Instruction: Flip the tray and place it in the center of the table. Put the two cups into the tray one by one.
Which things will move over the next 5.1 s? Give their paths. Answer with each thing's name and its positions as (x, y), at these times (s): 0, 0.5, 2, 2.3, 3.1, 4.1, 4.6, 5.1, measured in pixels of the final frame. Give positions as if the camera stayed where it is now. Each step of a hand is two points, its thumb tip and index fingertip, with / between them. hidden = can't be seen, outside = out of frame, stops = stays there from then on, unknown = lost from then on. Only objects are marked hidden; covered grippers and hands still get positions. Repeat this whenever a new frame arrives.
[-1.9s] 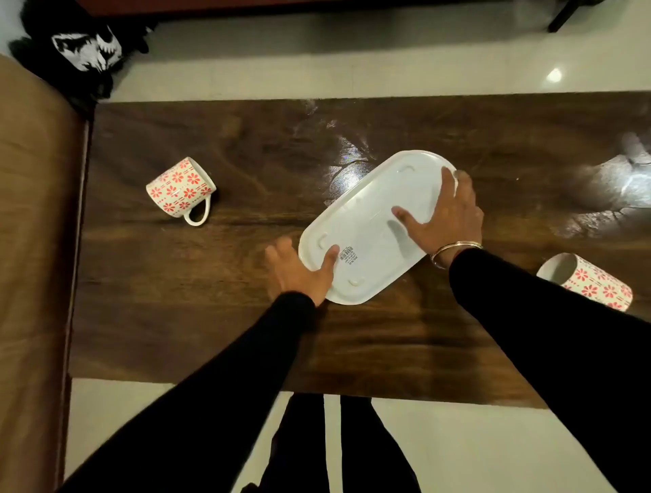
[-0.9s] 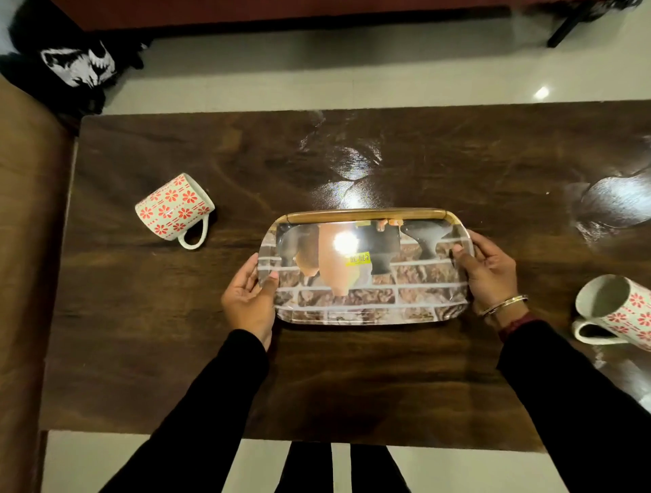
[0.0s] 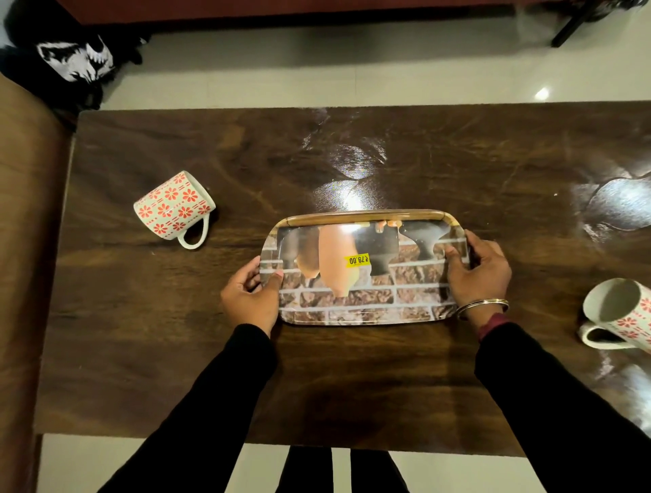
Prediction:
white mug with red flowers: (623, 313) (623, 313) (571, 281) (495, 260) (444, 258) stops
white mug with red flowers: (175, 205) (175, 205) (175, 205) (175, 205) (175, 205) (219, 195) (255, 201) (332, 253)
left hand: (279, 271)/(259, 260) (319, 263)/(299, 244) (476, 292)/(471, 267) (410, 277)/(403, 253) (338, 296)/(324, 271) (193, 248)/(145, 188) (213, 239)/(182, 190) (316, 294)/(309, 229)
right hand: (449, 248)/(463, 233) (471, 251)/(499, 235) (559, 296)/(621, 265) (468, 278)/(522, 238) (417, 284)/(451, 232) (239, 263)/(242, 238) (267, 271)/(271, 255) (363, 306)/(369, 297)

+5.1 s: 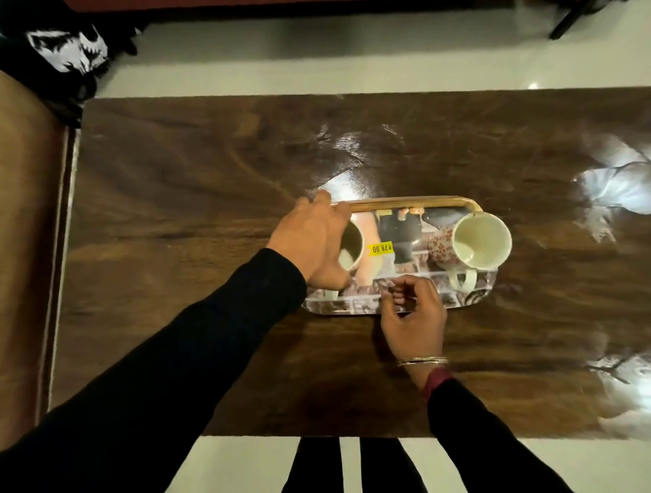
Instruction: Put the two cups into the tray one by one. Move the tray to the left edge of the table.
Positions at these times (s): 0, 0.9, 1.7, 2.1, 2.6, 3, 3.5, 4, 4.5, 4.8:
printed serving tray: (395, 256) (395, 256) (336, 237) (217, 219) (137, 206) (118, 214) (120, 213) (110, 216) (110, 216) hidden
white mug with red flowers: (341, 246) (247, 225) (247, 225) (247, 225) (247, 225) (247, 225) (247, 225) (247, 225) (247, 225) hidden
left hand: (348, 282)/(338, 217) (292, 261)/(283, 263) (245, 272)/(241, 269) (158, 289)/(159, 294) (127, 291)/(127, 299) (118, 296)/(116, 304) (117, 295)/(120, 304) (194, 292)/(187, 299) (344, 279)/(301, 227) (477, 293)/(439, 217)
right hand: (390, 294)/(397, 284) (521, 303)/(514, 305) (427, 217)/(425, 201) (291, 158)/(279, 141) (164, 114)/(152, 105) (138, 117)/(118, 103) (138, 112)/(127, 99) (214, 163)/(221, 159) (390, 247)/(423, 203) (536, 288)/(594, 241)

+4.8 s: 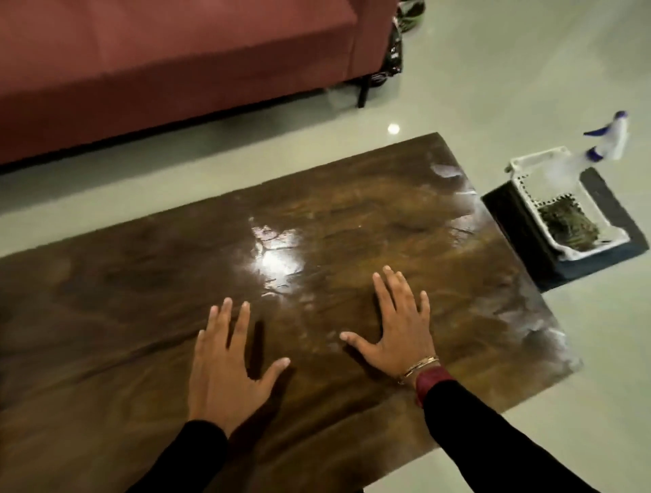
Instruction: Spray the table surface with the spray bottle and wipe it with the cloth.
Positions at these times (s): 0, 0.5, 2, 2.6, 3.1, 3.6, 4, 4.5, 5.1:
white spray bottle with blue nozzle: (580, 161) (580, 161) (570, 165) (529, 223) (477, 253) (460, 257) (462, 267) (467, 281) (490, 310)
brown checkered cloth: (569, 223) (569, 223) (573, 224) (578, 197) (481, 217) (455, 200) (431, 186) (422, 187) (468, 209)
left hand: (289, 357)/(242, 301) (481, 299)/(454, 231) (597, 163)/(588, 126) (540, 197)/(540, 189) (479, 231)/(475, 227) (463, 234)/(460, 219) (464, 246)/(457, 234) (469, 258)/(459, 248) (490, 286)/(482, 275)
right hand: (342, 331)/(377, 274) (482, 300)/(533, 251) (558, 227)/(579, 201) (589, 180)/(572, 175) (473, 232)/(474, 201) (456, 220)/(440, 193) (431, 205)/(417, 176) (424, 205)/(408, 178) (471, 229)/(451, 202)

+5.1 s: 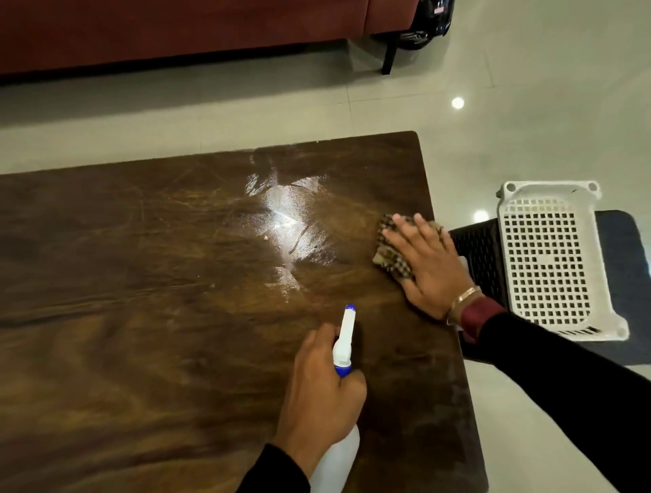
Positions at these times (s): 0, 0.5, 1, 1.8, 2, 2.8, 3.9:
white spray bottle with blue nozzle: (339, 405) (349, 476) outside outside outside outside (273, 451)
brown checkered cloth: (407, 246) (395, 338) (417, 366) (438, 466) (426, 431) (336, 400) (364, 274)
left hand: (355, 372)/(353, 352) (372, 443)/(359, 400) (398, 485)/(394, 459) outside outside outside/(332, 486) (296, 418)/(289, 395)
right hand: (398, 274)/(387, 231) (396, 375)/(369, 323) (413, 404)/(394, 347) outside/(410, 451) (405, 472)/(403, 406) (320, 413)/(331, 369) (330, 296)/(356, 249)

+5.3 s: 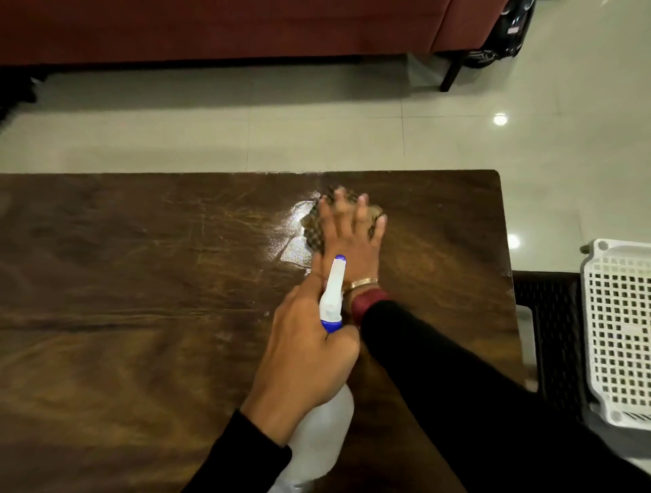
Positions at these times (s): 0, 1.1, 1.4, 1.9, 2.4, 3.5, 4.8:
white spray bottle with blue nozzle: (323, 371) (242, 395) (237, 428) outside outside outside outside
brown checkered cloth: (341, 222) (310, 177) (290, 289) (269, 317) (322, 265) (352, 490) (276, 361)
left hand: (347, 329)/(345, 312) (265, 352)/(254, 334) (255, 386)/(245, 370) (256, 485)/(243, 464) outside outside (155, 476)/(141, 464)
right hand: (319, 252)/(329, 206) (293, 202)/(298, 159) (301, 327)/(264, 283) (275, 354)/(243, 304) (313, 301)/(304, 251) outside/(330, 466) (271, 406)/(259, 344)

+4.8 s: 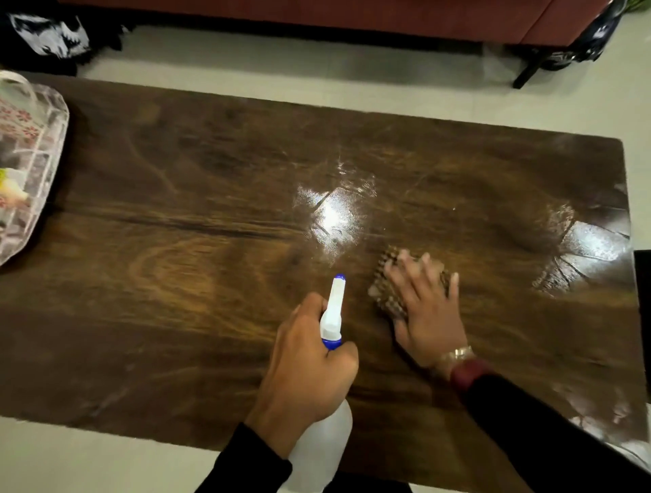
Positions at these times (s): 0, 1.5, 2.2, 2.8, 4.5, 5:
white spray bottle with blue nozzle: (325, 384) (330, 229) (272, 258) (222, 360) outside outside
brown checkered cloth: (406, 284) (371, 117) (310, 116) (304, 165) hidden (167, 379)
left hand: (343, 342)/(333, 329) (345, 198)/(335, 186) (285, 224)/(275, 213) (238, 324)/(233, 310) (157, 447)/(150, 430) (131, 432)/(117, 401)
right hand: (397, 324)/(389, 267) (350, 140)/(357, 100) (297, 143)/(294, 101) (290, 198)/(287, 154) unknown

